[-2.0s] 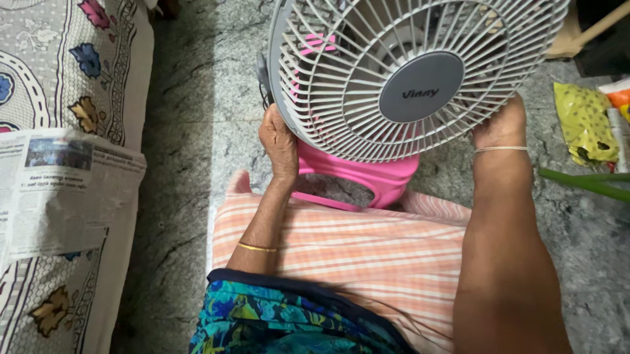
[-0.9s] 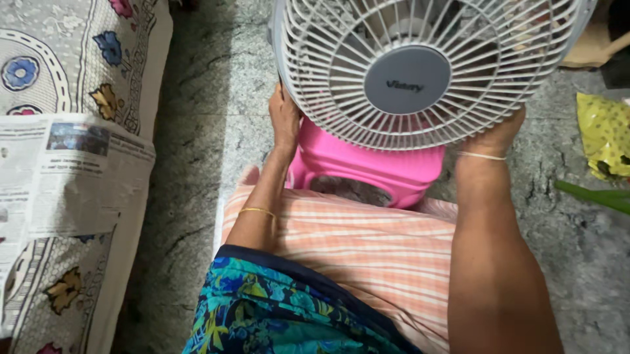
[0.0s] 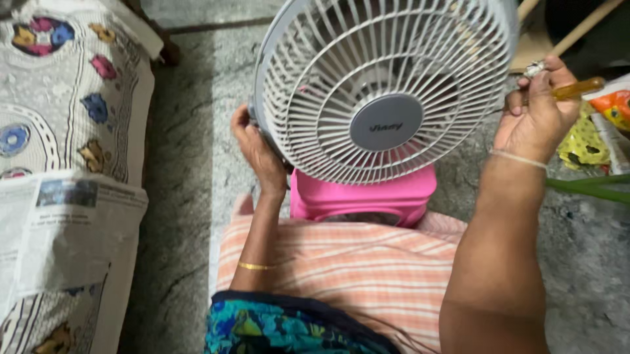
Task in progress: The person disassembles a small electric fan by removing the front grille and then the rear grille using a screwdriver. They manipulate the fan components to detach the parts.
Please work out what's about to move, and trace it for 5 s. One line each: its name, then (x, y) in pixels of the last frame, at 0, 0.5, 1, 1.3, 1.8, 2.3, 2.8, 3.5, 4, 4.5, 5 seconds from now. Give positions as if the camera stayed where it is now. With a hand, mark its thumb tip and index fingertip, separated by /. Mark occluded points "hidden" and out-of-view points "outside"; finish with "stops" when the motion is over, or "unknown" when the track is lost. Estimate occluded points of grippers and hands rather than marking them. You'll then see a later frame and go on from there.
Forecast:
grey electric table fan: (384, 87) (379, 66) (372, 57) (377, 57) (384, 58) (380, 58) (377, 60) (385, 59) (376, 70) (308, 109) (324, 84)
amber-handled screwdriver: (563, 93) (459, 53) (512, 21) (499, 31) outside outside (554, 12) (561, 27) (544, 76) (464, 136) (511, 66)
small crumpled white wad: (534, 70) (447, 24) outside outside outside outside outside (514, 24) (493, 30) (474, 35) (450, 42)
left hand: (250, 127)/(248, 104) (392, 80)/(351, 9) (372, 68)/(335, 14) (369, 68)/(335, 15) (368, 68)/(337, 15) (367, 70)/(332, 21) (365, 71)/(330, 22) (369, 68)/(336, 21) (364, 70)/(329, 23) (434, 124)/(423, 70) (428, 115)/(415, 75)
right hand: (542, 72)/(551, 62) (440, 3)/(452, 1) outside (442, 10)/outside outside outside (506, 8)/outside (530, 27)/(531, 15) (510, 83)/(515, 72) (428, 112)/(434, 96) (454, 56)/(461, 39)

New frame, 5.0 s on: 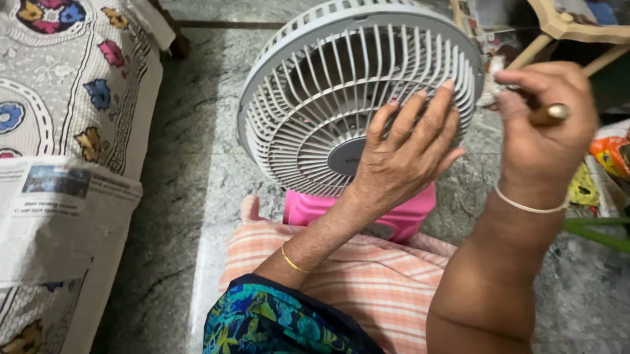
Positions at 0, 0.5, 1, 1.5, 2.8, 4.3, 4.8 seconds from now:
grey electric table fan: (358, 103) (377, 108) (382, 113) (416, 120) (434, 98) (446, 94) (447, 92)
amber-handled screwdriver: (546, 114) (520, 117) (496, 119) (538, 138) (587, 141) (534, 135) (529, 118)
small crumpled white wad: (490, 84) (484, 88) hidden hidden (556, 94) (479, 98) (481, 92)
left hand: (456, 146)/(450, 108) (306, 93)/(299, 65) (263, 150)/(263, 128) (283, 121)/(283, 106) (293, 114)/(316, 130) (300, 116)/(321, 139) (299, 115)/(319, 141)
right hand: (492, 97)/(502, 83) (491, 95)/(494, 97) (488, 102)/(478, 91) (533, 118)/(502, 94) (568, 91)/(565, 90) (480, 105)/(493, 96) (478, 98)/(496, 88)

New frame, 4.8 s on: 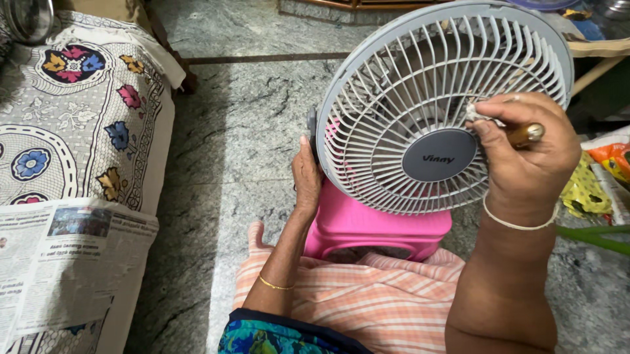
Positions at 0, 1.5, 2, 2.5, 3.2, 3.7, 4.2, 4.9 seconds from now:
grey electric table fan: (441, 110) (441, 119) (440, 119) (439, 118) (440, 116) (443, 113) (441, 114) (439, 97)
amber-handled screwdriver: (522, 134) (478, 168) (473, 171) (447, 181) (402, 215) (483, 138) (309, 202) (371, 180)
small crumpled white wad: (474, 112) (450, 147) (424, 157) (444, 142) (395, 184) hidden hidden hidden
left hand: (301, 140)/(321, 163) (299, 140)/(318, 164) (298, 140)/(320, 163) (298, 140)/(321, 163) (297, 140)/(319, 163) (299, 139)/(318, 165) (301, 138)/(320, 162) (320, 140)/(318, 123)
right hand: (471, 117)/(488, 108) (457, 140)/(460, 137) (442, 149)/(438, 147) (431, 155)/(444, 146) (401, 199)/(396, 193) (457, 115)/(458, 109) (323, 185)/(309, 177) (352, 167)/(347, 166)

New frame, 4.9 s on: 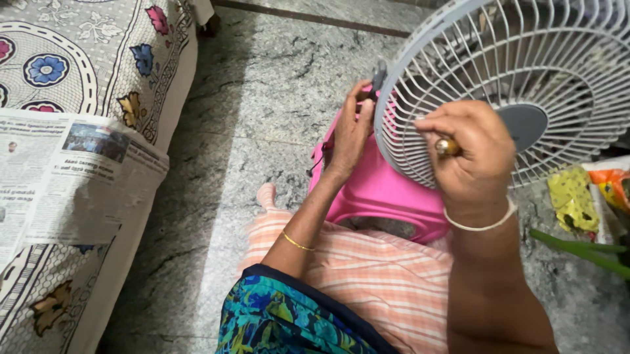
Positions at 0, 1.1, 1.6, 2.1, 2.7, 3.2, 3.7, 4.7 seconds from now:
grey electric table fan: (507, 84) (506, 99) (511, 101) (506, 107) (503, 110) (507, 112) (506, 118) (509, 130)
amber-handled screwdriver: (447, 147) (456, 61) (471, 144) (500, 159) (523, 163) (589, 173) (473, 181) (507, 185)
small crumpled white wad: hidden hidden hidden (456, 157) (469, 157) (544, 139) (448, 153) (465, 161)
left hand: (368, 105)/(367, 87) (379, 114)/(379, 93) (381, 112)/(377, 94) (374, 111)/(373, 95) (371, 113)/(371, 99) (368, 112)/(368, 101) (369, 112)/(367, 96) (428, 166)/(449, 152)
right hand: (428, 131)/(426, 128) (456, 78)/(446, 56) (473, 148)/(466, 136) (466, 152)/(482, 141) (484, 164)/(486, 158) (546, 132)/(556, 132) (451, 152)/(456, 147) (476, 169)/(488, 158)

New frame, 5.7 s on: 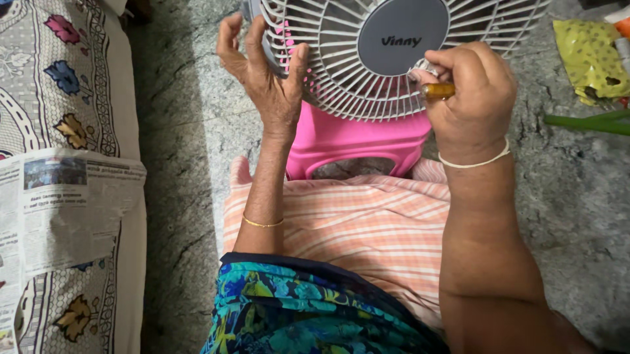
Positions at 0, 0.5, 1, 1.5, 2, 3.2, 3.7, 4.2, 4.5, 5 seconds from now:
amber-handled screwdriver: (440, 90) (422, 107) (441, 116) (430, 106) (420, 112) (423, 112) (388, 116) (399, 116) (379, 122) (407, 125)
small crumpled white wad: (423, 69) (409, 88) (419, 97) (422, 78) (406, 88) (407, 84) (376, 88) (382, 91) (380, 108) (377, 132)
left hand: (307, 48)/(262, 19) (301, 48)/(262, 22) (302, 50)/(263, 21) (262, 50)/(234, 21) (251, 45)/(266, 35) (254, 58)/(241, 30) (342, 74)/(342, 54) (335, 75)/(345, 55) (334, 77)/(345, 56) (332, 81)/(346, 58)
right hand: (415, 73)/(435, 62) (407, 86)/(426, 82) (426, 98)/(435, 102) (415, 84)/(425, 82) (404, 90)/(414, 89) (407, 88)/(415, 90) (372, 93)/(380, 88) (377, 99)/(384, 95) (371, 108)/(375, 105) (387, 135)/(390, 123)

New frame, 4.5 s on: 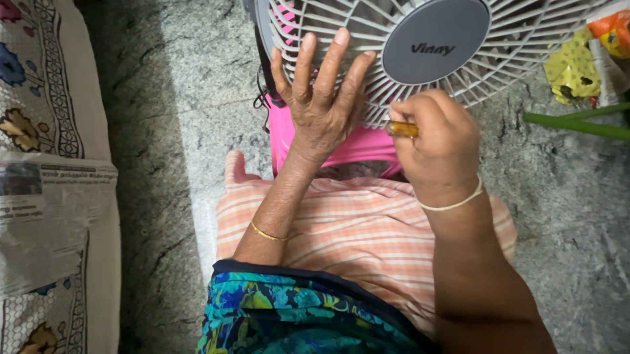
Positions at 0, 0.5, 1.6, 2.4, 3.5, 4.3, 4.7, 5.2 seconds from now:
amber-handled screwdriver: (404, 129) (429, 131) (475, 119) (472, 124) (441, 136) (436, 141) stops
small crumpled white wad: (404, 113) (395, 137) hidden hidden hidden hidden hidden hidden
left hand: (352, 75)/(369, 53) (348, 79)/(369, 55) (399, 131)/(418, 111) (359, 100)/(374, 82) (356, 91)/(371, 83) stops
right hand: (395, 113)/(402, 110) (406, 140)/(410, 128) (443, 123)/(444, 120) (439, 119)/(458, 113) (419, 130)/(432, 126) (416, 133)/(426, 131) stops

